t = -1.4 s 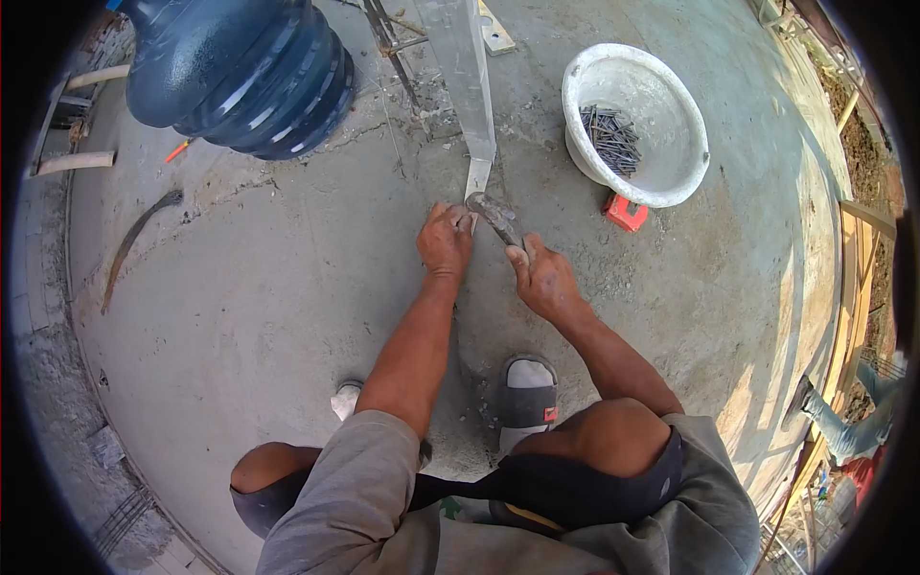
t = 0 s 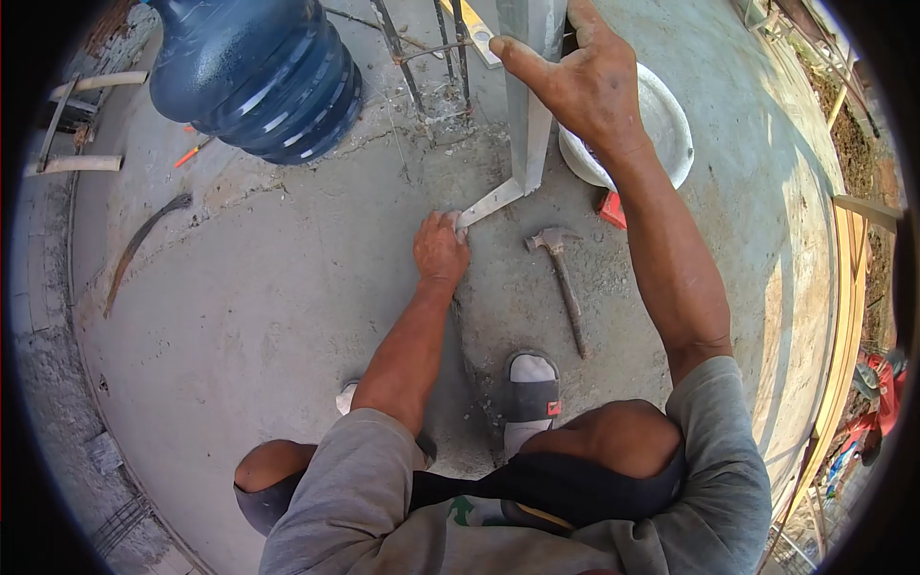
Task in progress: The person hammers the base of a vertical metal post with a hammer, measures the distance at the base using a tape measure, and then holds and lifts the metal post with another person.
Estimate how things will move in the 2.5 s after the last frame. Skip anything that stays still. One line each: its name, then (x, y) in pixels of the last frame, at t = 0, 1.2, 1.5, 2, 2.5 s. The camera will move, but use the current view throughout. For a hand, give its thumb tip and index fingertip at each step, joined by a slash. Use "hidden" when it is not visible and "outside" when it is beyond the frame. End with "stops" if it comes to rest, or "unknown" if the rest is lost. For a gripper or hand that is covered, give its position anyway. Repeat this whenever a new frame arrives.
grey metal post with foot tab: (532, 79) (599, 81) (603, 87) (597, 79) (591, 67)
left hand: (463, 231)/(456, 216) (437, 209)/(436, 192) (437, 209)/(435, 192) (440, 207)/(441, 189) (437, 193)/(433, 176)
right hand: (504, 39)/outside (556, 84)/(602, 68) (561, 88)/(613, 73) (554, 83)/(605, 69) (552, 83)/(602, 58)

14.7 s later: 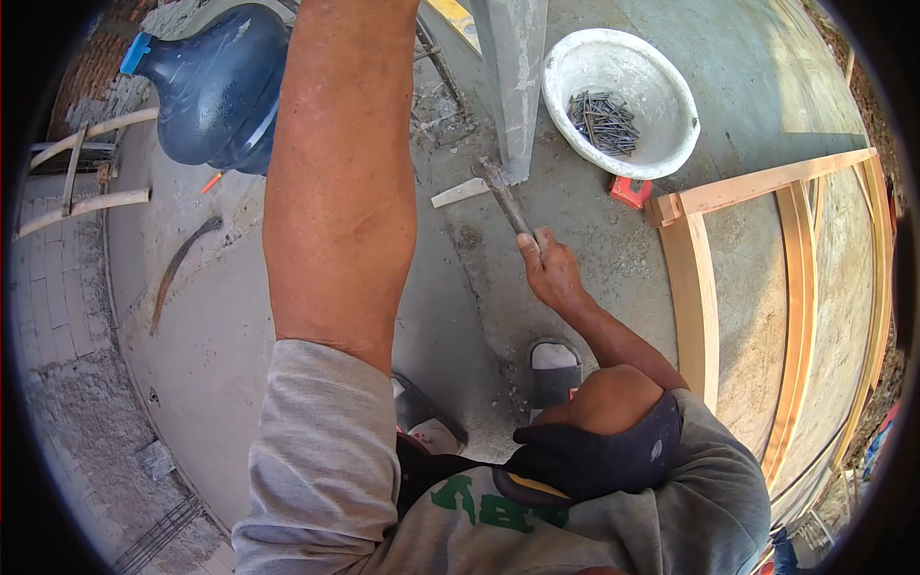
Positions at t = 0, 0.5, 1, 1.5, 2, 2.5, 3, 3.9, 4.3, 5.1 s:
claw hammer: hidden hidden (544, 262) (544, 262) (544, 262) (544, 262) (544, 262) (544, 262) (533, 246) (506, 248)
grey metal post with foot tab: hidden hidden hidden (547, 53) (551, 67) (554, 65) (555, 50) (528, 84) (522, 83) (535, 85)

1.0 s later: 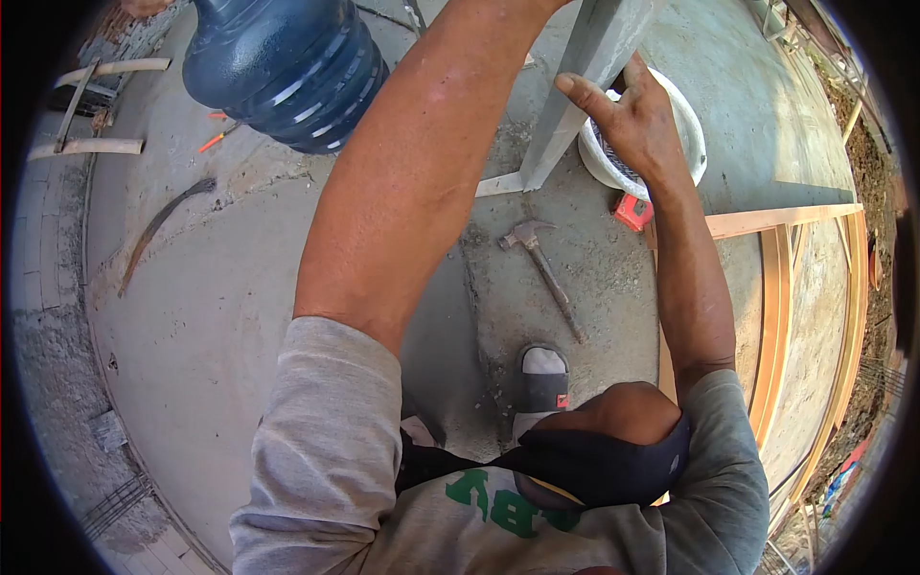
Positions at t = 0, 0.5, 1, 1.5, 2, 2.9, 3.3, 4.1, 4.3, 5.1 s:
claw hammer: (546, 270) (546, 270) (546, 270) (546, 270) (546, 270) (546, 270) (537, 253) (511, 251) (503, 247) (490, 226)
grey metal post with foot tab: hidden (598, 74) (597, 87) (600, 86) (603, 73) (604, 96) (610, 93) (619, 99) stops

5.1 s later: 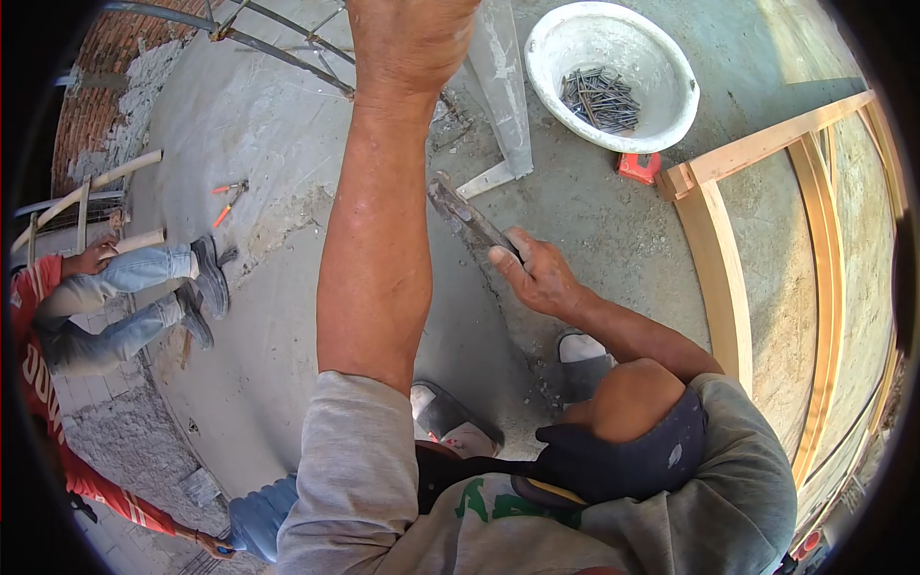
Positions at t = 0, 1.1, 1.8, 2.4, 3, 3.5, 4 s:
claw hammer: (482, 227) (482, 206) (509, 189) (506, 196) (501, 174) stops
right hand: (494, 255)/(506, 253) (497, 230)/(514, 230) (519, 219)/(534, 222) (518, 211)/(536, 209) (519, 202)/(532, 201) (520, 204)/(532, 205) (521, 212)/(534, 210)

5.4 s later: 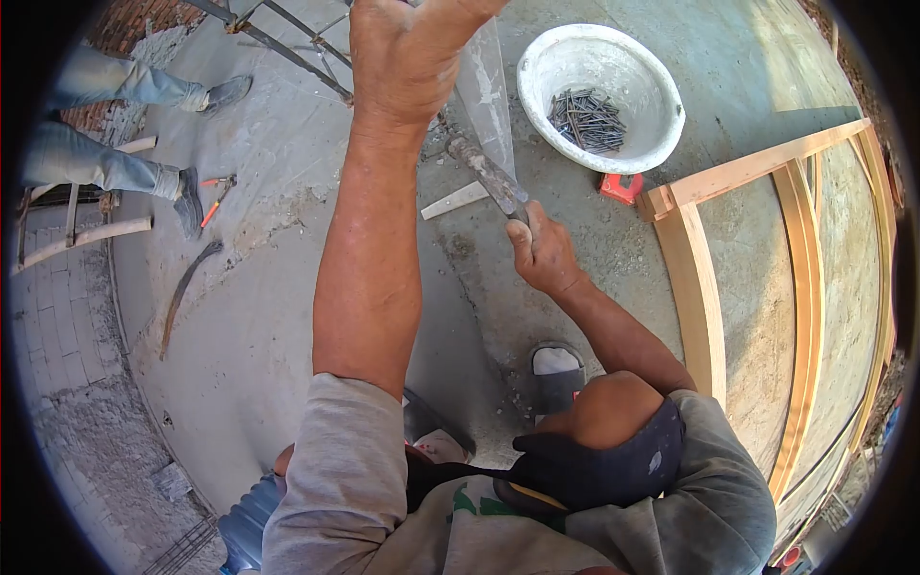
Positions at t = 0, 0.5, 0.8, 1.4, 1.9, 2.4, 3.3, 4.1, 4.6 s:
claw hammer: (500, 191) (528, 279) (551, 280) stops
grey metal post with foot tab: (484, 83) (483, 95) (492, 83) (483, 89) (481, 91) (475, 86) (485, 85) (501, 84) (505, 84)
red tape measure: (620, 187) (620, 187) (620, 187) (606, 191) (596, 194) (593, 197) (573, 208) stops
left hand: outside outside outside outside (489, 8)/outside (484, 6)/outside (501, 11)/outside outside (527, 2)/outside
right hand: (504, 223)/(520, 223) (538, 289)/(552, 303) (574, 248)/(589, 234) (614, 185)/(618, 168) (599, 206)/(606, 165) (592, 213)/(605, 171) (570, 226)/(586, 182) (571, 230)/(591, 193) (570, 231)/(590, 190)

